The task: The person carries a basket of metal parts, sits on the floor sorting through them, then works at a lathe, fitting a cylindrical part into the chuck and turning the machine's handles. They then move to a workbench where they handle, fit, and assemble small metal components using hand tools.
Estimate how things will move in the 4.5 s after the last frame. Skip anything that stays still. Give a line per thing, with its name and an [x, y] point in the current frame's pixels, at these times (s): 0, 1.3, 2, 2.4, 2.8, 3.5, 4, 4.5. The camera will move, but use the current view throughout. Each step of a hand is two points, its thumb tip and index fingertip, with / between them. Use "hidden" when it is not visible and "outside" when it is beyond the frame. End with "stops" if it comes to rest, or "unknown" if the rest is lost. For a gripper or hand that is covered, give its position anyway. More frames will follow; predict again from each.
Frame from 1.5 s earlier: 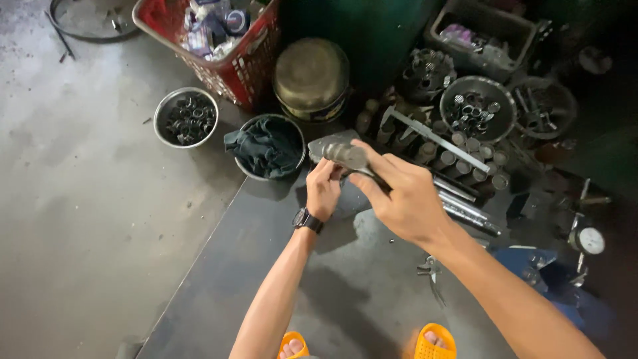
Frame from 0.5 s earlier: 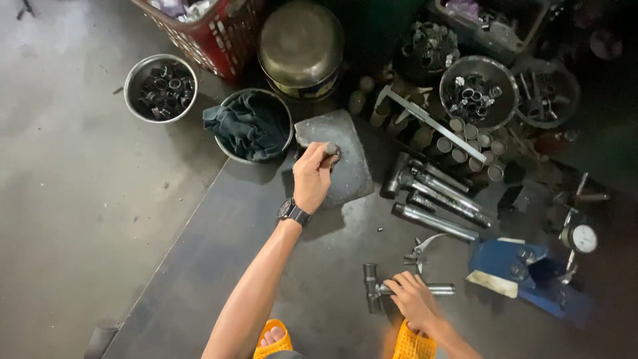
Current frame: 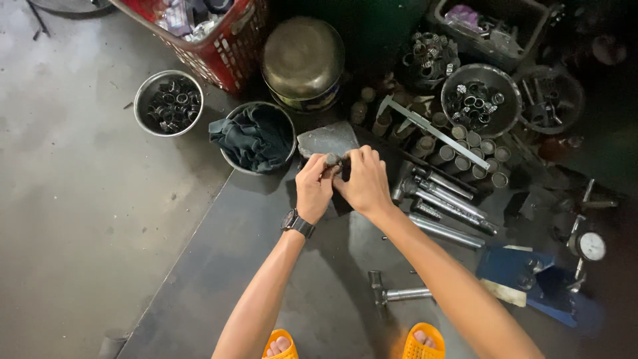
metal punch rod: [331, 162] [275, 203] [317, 254] [326, 261] [352, 257] [352, 273] stops
small dark metal bushing: [345, 168] [340, 165] [367, 238] [367, 241] [362, 240] stops
left hand: [332, 166]/[334, 159] [287, 204]/[286, 197] [325, 261]/[322, 253] [333, 270]/[332, 263] [303, 214]/[301, 207] [333, 180]/[335, 178] [334, 187]/[339, 184] [335, 189]/[338, 186]
right hand: [336, 177]/[347, 158] [332, 170]/[345, 159] [362, 243]/[375, 236] [360, 251]/[376, 229] [350, 267]/[343, 265] [345, 278]/[347, 274] stops

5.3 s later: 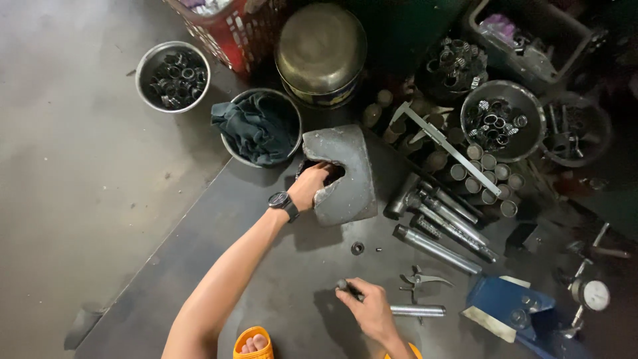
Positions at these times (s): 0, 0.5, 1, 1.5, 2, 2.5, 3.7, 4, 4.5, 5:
steel hammer: [402, 310] [402, 310] [402, 310] [402, 310] [402, 310] [387, 310] [347, 192] [375, 189] [351, 192] [361, 206]
metal punch rod: [348, 288] [368, 279] [390, 227] [353, 168] [326, 165] [327, 162] [336, 170] [335, 172] hidden hidden
round steel bearing housing: hidden [308, 173] [331, 168] [332, 174] [332, 174] [332, 175] [339, 179] [338, 180] [332, 184] hidden
left hand: [334, 186]/[334, 175] [313, 182]/[306, 162] [327, 177]/[321, 160] [338, 187]/[326, 164] [332, 177]/[330, 169] [332, 174]/[325, 167] [333, 179]/[336, 165] [333, 178]/[333, 165] [330, 174]/[335, 165] [325, 178]/[335, 167]
right hand: [340, 293]/[343, 287] [360, 286]/[362, 276] [377, 235]/[378, 225] [342, 172]/[347, 164] [330, 179]/[336, 160] [383, 321]/[377, 294] [359, 204]/[365, 170] [358, 202]/[361, 167] [343, 203]/[343, 162] [351, 214]/[356, 174]

